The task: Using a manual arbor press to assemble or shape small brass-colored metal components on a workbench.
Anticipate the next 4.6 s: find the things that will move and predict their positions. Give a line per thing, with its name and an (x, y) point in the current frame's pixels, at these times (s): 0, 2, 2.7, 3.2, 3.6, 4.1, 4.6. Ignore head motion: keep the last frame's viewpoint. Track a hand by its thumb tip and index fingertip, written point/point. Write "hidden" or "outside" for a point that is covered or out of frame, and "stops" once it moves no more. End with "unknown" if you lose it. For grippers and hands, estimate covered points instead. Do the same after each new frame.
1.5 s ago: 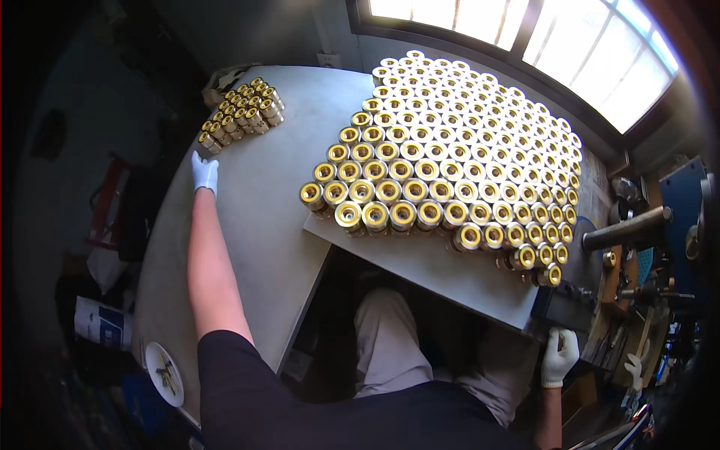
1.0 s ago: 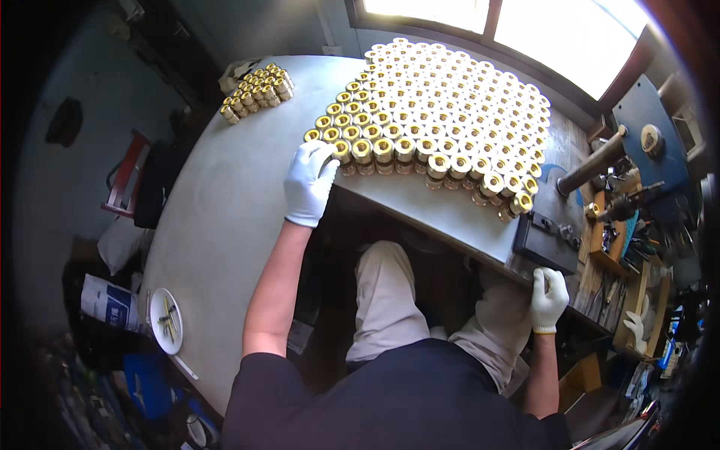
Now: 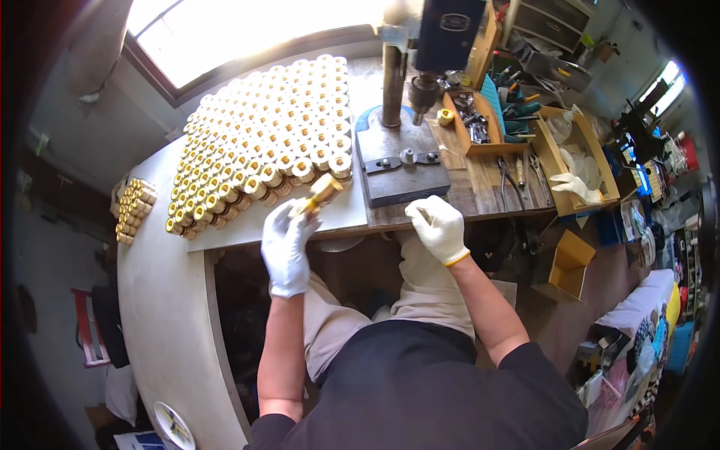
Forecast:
brass fitting: (321, 193) (408, 148) stops
brass fitting: (340, 166) (340, 166) (340, 166) (340, 166) (340, 166) (334, 168) (336, 185)
press lever with red knob: hidden (513, 86) (491, 91) (501, 93) (511, 108) outside outside
left hand: (300, 215)/(292, 202) (406, 295)/(407, 285) (452, 280)/(453, 267) (575, 208)/(559, 193) (501, 278)/(511, 264) (347, 177)/(340, 165) (343, 194)/(329, 175)
right hand: (413, 210)/(414, 210) (558, 148)/(547, 129) (499, 135)/(492, 123) (488, 155)/(492, 128) (524, 160)/(528, 132) (562, 32)/(546, 14) (403, 148)/(420, 131)

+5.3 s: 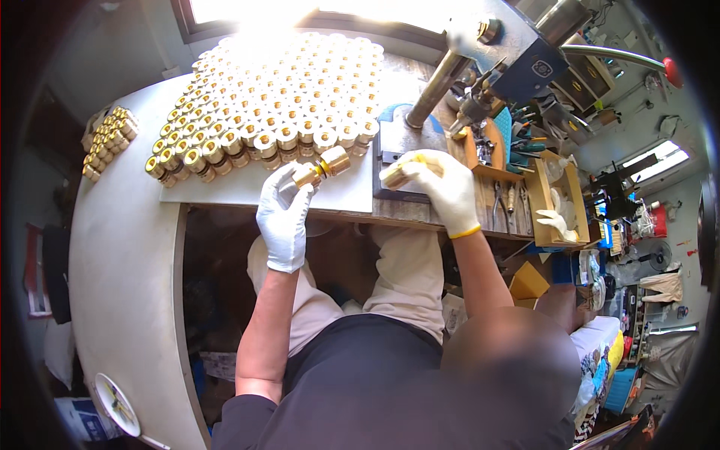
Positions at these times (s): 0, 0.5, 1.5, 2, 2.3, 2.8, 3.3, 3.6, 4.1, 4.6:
brass fitting: (403, 172) (370, 174) (316, 178) stops
brass fitting: (322, 168) (357, 162) (435, 151) (435, 151) (435, 151) (435, 151) (435, 151) (435, 151) (437, 148) (374, 178)
brass fitting: (267, 147) (267, 147) (267, 147) (267, 147) (267, 147) (267, 147) (266, 158) (266, 163) (266, 170) (264, 185)
press lever with red knob: (616, 54) hidden hidden (581, 110) (547, 127) (530, 131) (606, 97) (604, 46) stops
left hand: (306, 189)/(292, 167) (337, 180)/(322, 153) (391, 233)/(390, 198) (418, 272)/(423, 250) (573, 276)/(596, 236) (553, 261)/(566, 229) (279, 153)/(265, 132) (267, 149)/(258, 129) (261, 180)/(250, 161) (257, 200)/(242, 185)
right hand: (409, 168)/(405, 164) (326, 220)/(337, 201) (554, 181)/(560, 168) (620, 157)/(621, 138) (546, 186)/(552, 157) (526, 167)/(532, 145) (652, 139)/(656, 118) (507, 122)/(510, 108) (426, 144)/(440, 139) (366, 186)/(376, 167)

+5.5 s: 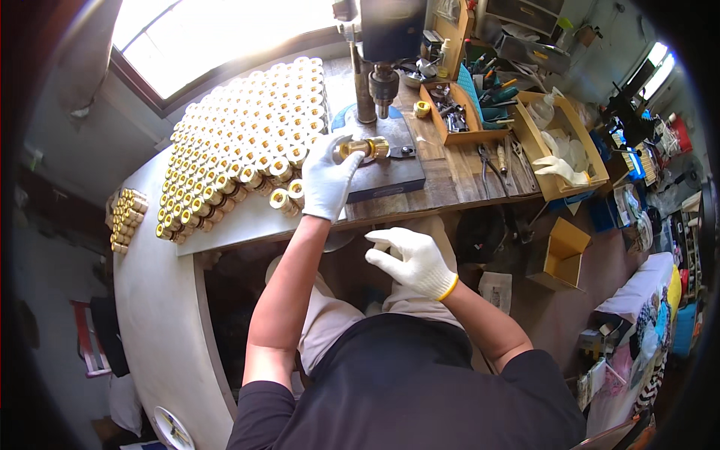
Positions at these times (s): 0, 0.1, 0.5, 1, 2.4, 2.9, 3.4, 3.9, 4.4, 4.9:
brass fitting: (364, 150) (366, 145) (383, 139) (383, 139) (383, 139) (383, 139) (387, 136) (307, 213) (302, 209) (296, 209)
brass fitting: (252, 178) (252, 178) (252, 178) (252, 178) hidden (259, 189) (265, 202) (252, 216) (259, 206) (361, 150)
press lever with red knob: hidden hidden hidden outside (523, 1) outside outside outside outside outside
left hand: (361, 154)/(350, 137) (368, 145)/(357, 128) (383, 200)/(363, 165) (405, 277)/(402, 251) (275, 180)/(263, 170) (263, 192)/(250, 175) (264, 212)/(251, 202) (253, 230)/(238, 221) (260, 225)/(243, 210) (361, 157)/(351, 140)
right hand: (372, 259)/(372, 238) (379, 254)/(379, 233) (436, 188)/(436, 170) outside (596, 33)/(600, 4) (390, 142)/(403, 121) (388, 133)/(401, 121) (310, 220)/(317, 196) (317, 218)/(320, 194) (348, 235)/(357, 207)

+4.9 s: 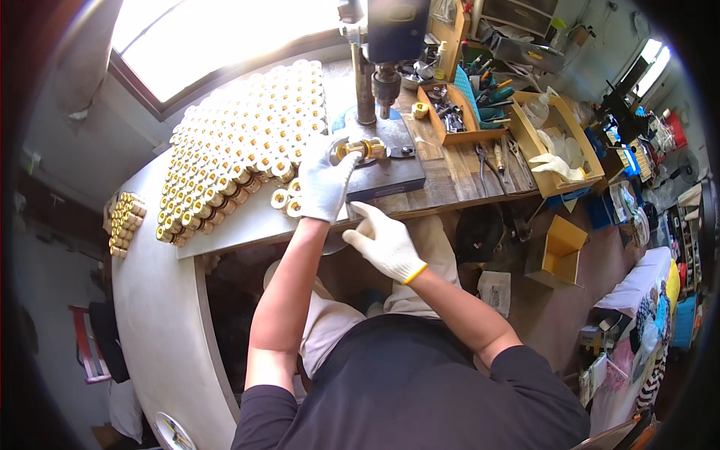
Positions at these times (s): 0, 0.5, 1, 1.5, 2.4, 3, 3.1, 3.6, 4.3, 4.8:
brass fitting: (360, 151) (381, 139) (381, 139) (381, 139) (381, 139) (378, 138) (382, 137) (327, 198) (319, 204) (176, 271)
press lever with red knob: outside outside outside (488, 67) outside outside stops
left hand: (360, 158)/(349, 142) (380, 190)/(358, 152) (420, 266)/(418, 237) (601, 214)/(594, 164) (348, 294)/(342, 273) (341, 303)/(337, 286) (350, 301)/(346, 283) (316, 269)/(302, 245) (334, 216)/(319, 195) (188, 270)/(175, 269)
right hand: (348, 235)/(356, 208) (460, 139)/(466, 106) (604, 26)/(594, 1) (469, 121)/(470, 80) outside (375, 141)/(390, 126) (381, 134)/(393, 125) (329, 208)/(333, 188) (394, 207)/(394, 192) (458, 193)/(458, 192)

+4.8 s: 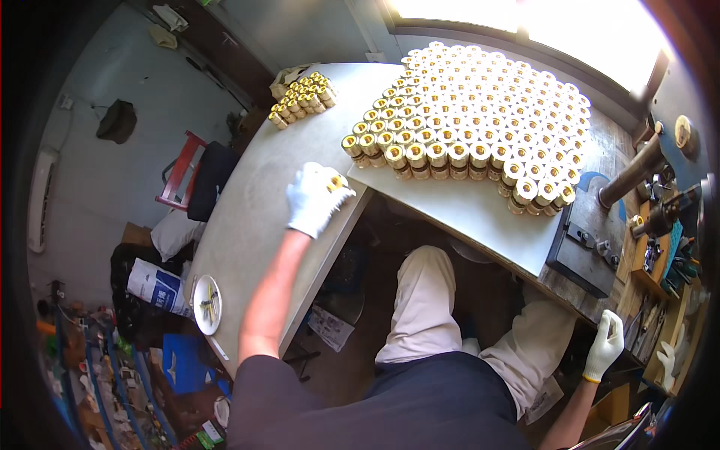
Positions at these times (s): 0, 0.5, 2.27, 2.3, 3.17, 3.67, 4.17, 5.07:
brass fitting: (335, 183) (309, 123) hidden hidden hidden hidden hidden hidden
brass fitting: (522, 195) (522, 195) (516, 180) (518, 178) (592, 229) (612, 241) stops
left hand: (349, 192)/(335, 181) (313, 115)/(300, 113) (522, 204)/(524, 179) (521, 204)/(525, 180) (581, 224)/(581, 196) (542, 290)/(553, 261) (511, 351)/(522, 339) (654, 397)/(666, 371)
right hand: (607, 316)/(606, 314) (607, 326)/(606, 326) (598, 303)/(600, 304) (598, 303)/(600, 304) (596, 304)/(595, 306) (635, 313)/(636, 310) unknown

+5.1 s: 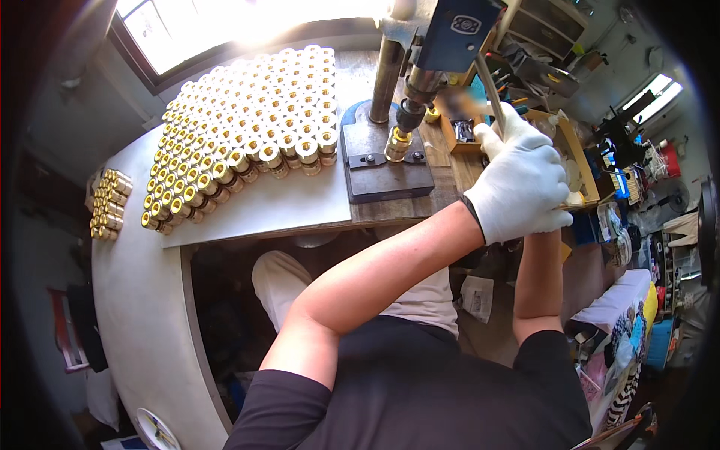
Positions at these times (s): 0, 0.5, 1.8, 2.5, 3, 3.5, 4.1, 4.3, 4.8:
brass fitting: (397, 144) (397, 144) (388, 162) (290, 198) (290, 198) (290, 198) (290, 198) (290, 198) hidden
brass fitting: (308, 155) hidden (288, 180) (369, 158) (399, 145) stops
press lever with red knob: (491, 92) (556, 74) outside hidden hidden hidden (509, 90) (490, 97) (531, 87)
left hand: (560, 223)/(551, 197) (342, 178)/(327, 157) (284, 199)/(266, 184) (360, 166)/(349, 146) (403, 166)/(384, 126) (399, 284)/(398, 263) (593, 237)/(596, 193) (562, 222)/(550, 189) (307, 176)/(294, 157)
right hand: (476, 129)/(487, 103) (623, 136)/(614, 115) (375, 172)/(388, 152) (351, 254)/(355, 225) (440, 215)/(447, 190) unknown

